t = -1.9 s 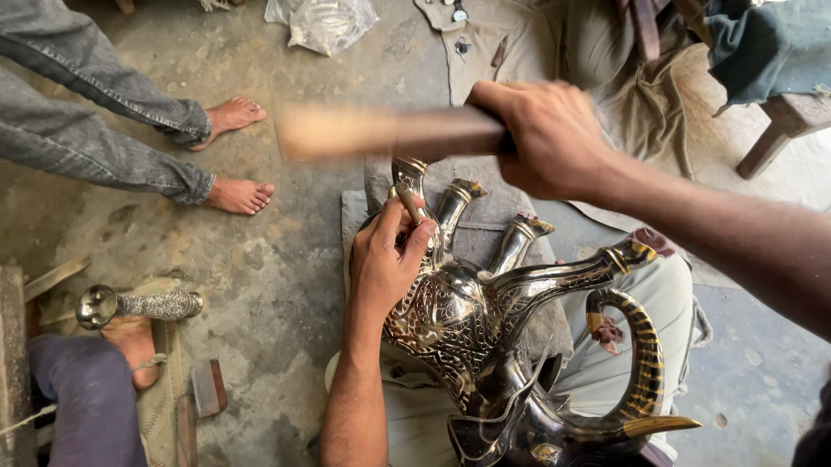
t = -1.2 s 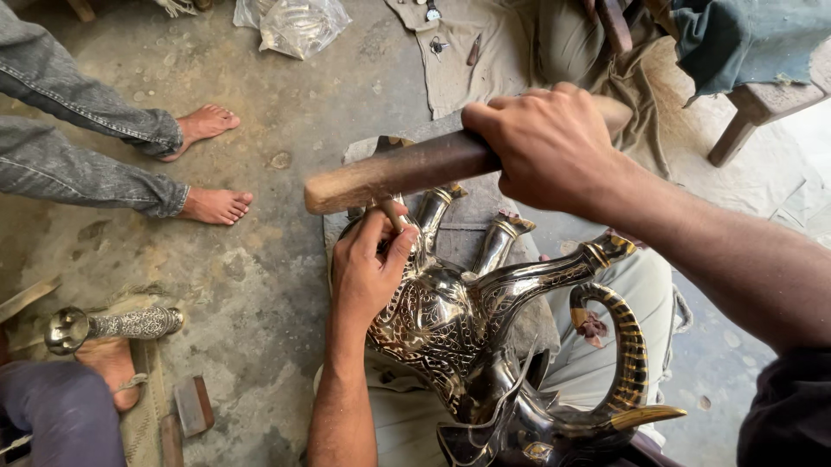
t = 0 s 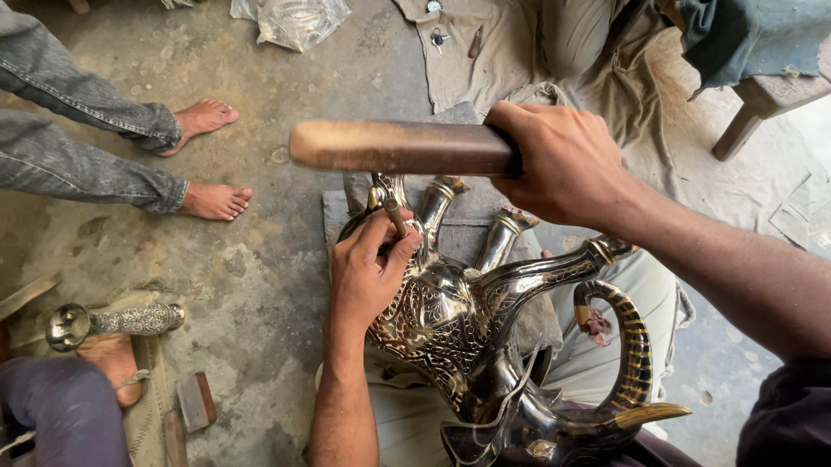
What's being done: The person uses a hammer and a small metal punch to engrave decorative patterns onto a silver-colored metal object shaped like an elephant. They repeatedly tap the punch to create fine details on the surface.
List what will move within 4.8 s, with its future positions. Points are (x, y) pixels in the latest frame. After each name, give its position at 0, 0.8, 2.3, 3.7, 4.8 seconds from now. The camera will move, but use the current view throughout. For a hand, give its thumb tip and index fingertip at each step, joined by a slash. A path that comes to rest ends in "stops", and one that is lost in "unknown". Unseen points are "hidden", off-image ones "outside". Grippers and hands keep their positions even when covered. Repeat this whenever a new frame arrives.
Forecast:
wooden mallet stick: (461, 149) (460, 157) (484, 176) (689, 216) (443, 252)
small metal punch: (396, 219) (398, 223) (415, 227) (325, 371) (413, 321)
left hand: (419, 233)/(407, 213) (419, 235)/(408, 218) (431, 229)/(419, 217) (342, 363)/(329, 354) (437, 320)/(427, 319)
right hand: (501, 169)/(501, 141) (508, 163)/(493, 140) (532, 169)/(521, 155) (654, 246)/(664, 244) (488, 249)/(428, 217)

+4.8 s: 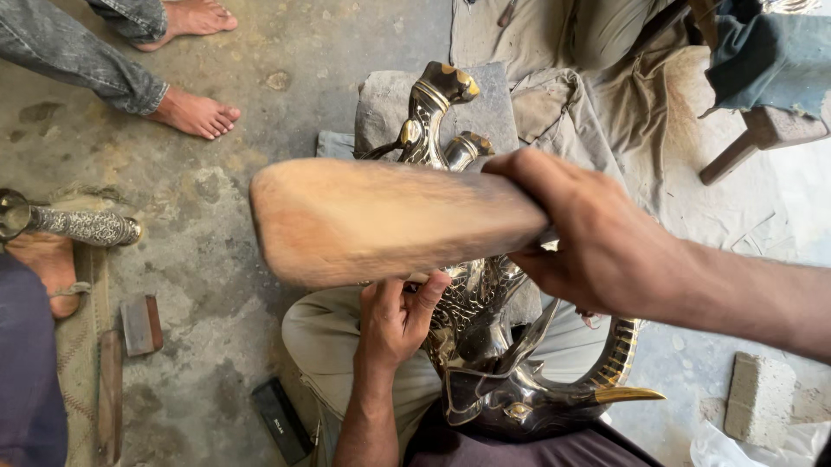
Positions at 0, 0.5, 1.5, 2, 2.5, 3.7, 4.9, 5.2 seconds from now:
wooden mallet stick: (487, 214) (505, 189) (517, 221) (541, 195) (608, 225) (590, 236) (606, 213) (604, 232)
small metal punch: (415, 278) (426, 281) (416, 314) (466, 317) (556, 346) (323, 249) (293, 203) (394, 143)
engraved silver metal elephant: (478, 288) (478, 288) (478, 288) (439, 265) (492, 281) (463, 292) (492, 269) (484, 253)
left hand: (442, 281)/(429, 278) (449, 284)/(437, 273) (451, 295)/(444, 277) (480, 315)/(483, 315) (580, 378)/(561, 371) (328, 248)/(331, 240) (303, 203)/(301, 197) (400, 144)/(438, 141)
right hand: (534, 220)/(482, 171) (536, 203)/(493, 176) (545, 214)/(510, 188) (524, 255)/(553, 237) (582, 270)/(597, 260) (565, 302)/(575, 276) (577, 253)/(591, 241) (579, 270)/(582, 249)

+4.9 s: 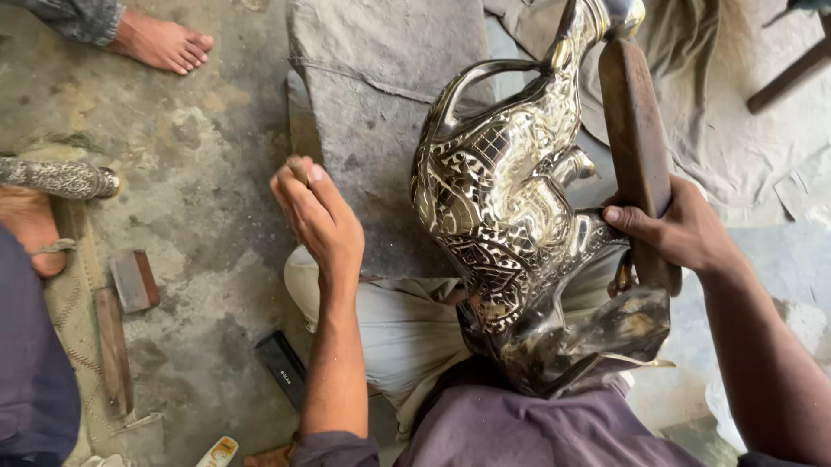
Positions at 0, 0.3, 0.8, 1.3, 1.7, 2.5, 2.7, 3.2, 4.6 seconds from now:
wooden mallet stick: (640, 169) (635, 189) (583, 176) (706, 162) (715, 225) (665, 246) (638, 264) (673, 255) (691, 223)
small metal punch: (301, 173) (412, 98) (369, 194) (359, 255) (436, 278) (459, 284) (454, 296) (454, 292) (447, 289)
engraved silver metal elephant: (522, 236) (524, 225) (522, 272) (527, 319) stops
left hand: (313, 173)/(309, 165) (420, 99)/(462, 94) (379, 198)/(413, 179) (377, 248)/(364, 235) (462, 300)/(447, 260) (460, 308)/(466, 272) (464, 311)/(464, 275) (463, 312)/(466, 281) (457, 307)/(461, 279)
right hand: (608, 214)/(619, 198) (608, 231)/(608, 207) (580, 226)/(566, 204) (652, 213)/(678, 186) (668, 275)/(701, 245) (651, 273)/(674, 206) (662, 273)/(651, 216) (648, 284)/(675, 220) (646, 257)/(655, 196)

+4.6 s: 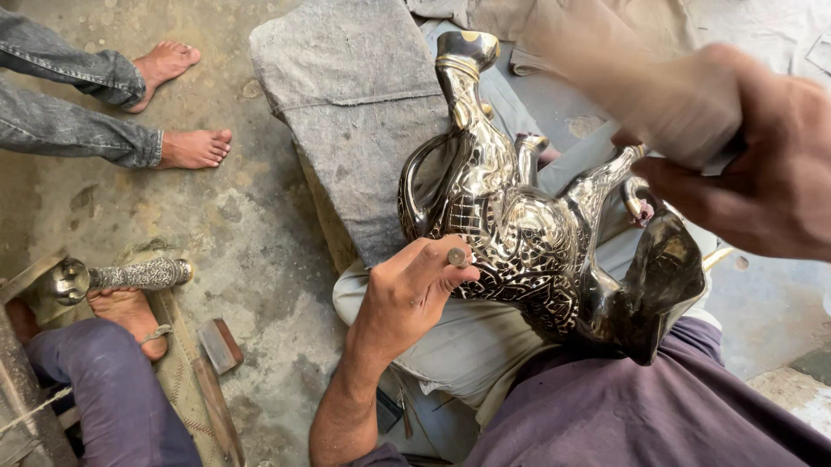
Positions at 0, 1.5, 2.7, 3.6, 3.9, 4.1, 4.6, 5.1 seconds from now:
wooden mallet stick: (675, 110) (604, 142) (642, 96) (550, 159) (509, 173) (539, 160) (537, 162) (539, 168)
small metal punch: (458, 258) (451, 258) (444, 257) (447, 265) (438, 263) (446, 265) stops
left hand: (476, 274)/(466, 244) (464, 270)/(452, 242) (462, 274)/(450, 241) (458, 274)/(451, 255) (457, 272)/(446, 258) (457, 276)/(450, 259) stops
right hand: (647, 164)/(624, 97) (649, 135)/(599, 82) (603, 140)/(580, 84) (542, 164)/(531, 136) (528, 189)/(512, 145) (522, 173)/(513, 137) (521, 177)/(499, 131) (527, 171)/(507, 138)

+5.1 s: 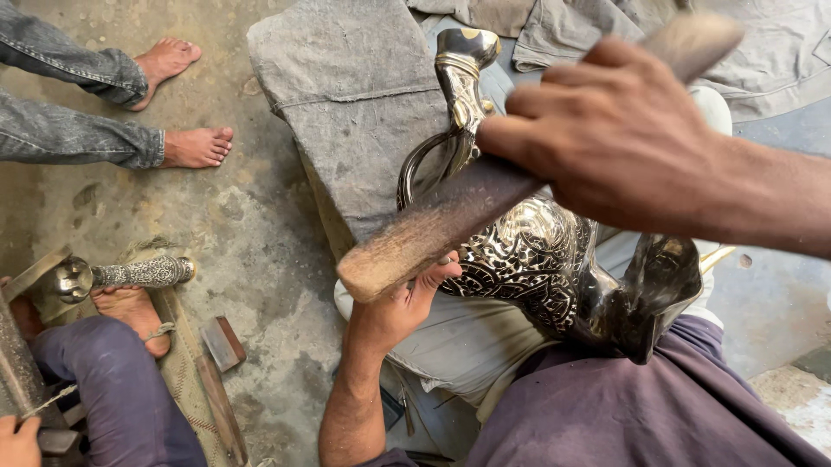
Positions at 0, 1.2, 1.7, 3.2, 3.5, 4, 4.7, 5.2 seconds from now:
wooden mallet stick: (535, 162) (484, 116) (521, 148) (499, 120) (538, 156) (536, 158) (501, 159) (535, 157)
right hand: (523, 164)/(504, 132) (516, 163)/(484, 132) (535, 158)/(498, 133) (535, 176)/(516, 133) (538, 165)/(516, 138) (545, 168)/(510, 134) (553, 170)/(521, 142) (525, 161)/(514, 124)

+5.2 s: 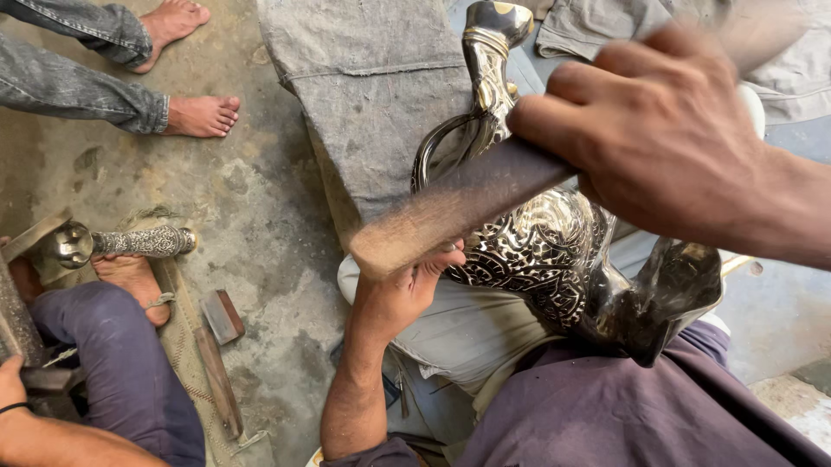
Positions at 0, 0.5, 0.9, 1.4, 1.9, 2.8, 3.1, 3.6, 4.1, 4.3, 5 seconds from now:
wooden mallet stick: (565, 145) (531, 153) (556, 157) (527, 145) (533, 135) (554, 152) (520, 144) (525, 126) (538, 125) (534, 157) (570, 157)
right hand: (553, 149)/(545, 109) (552, 170)/(538, 127) (580, 157)/(538, 130) (545, 161)/(532, 114) (578, 169)/(554, 123) (560, 160)/(530, 126) (556, 165)/(545, 131) (547, 164)/(536, 117) (569, 165)/(552, 108) (556, 164)/(543, 125) (557, 162)/(553, 122)

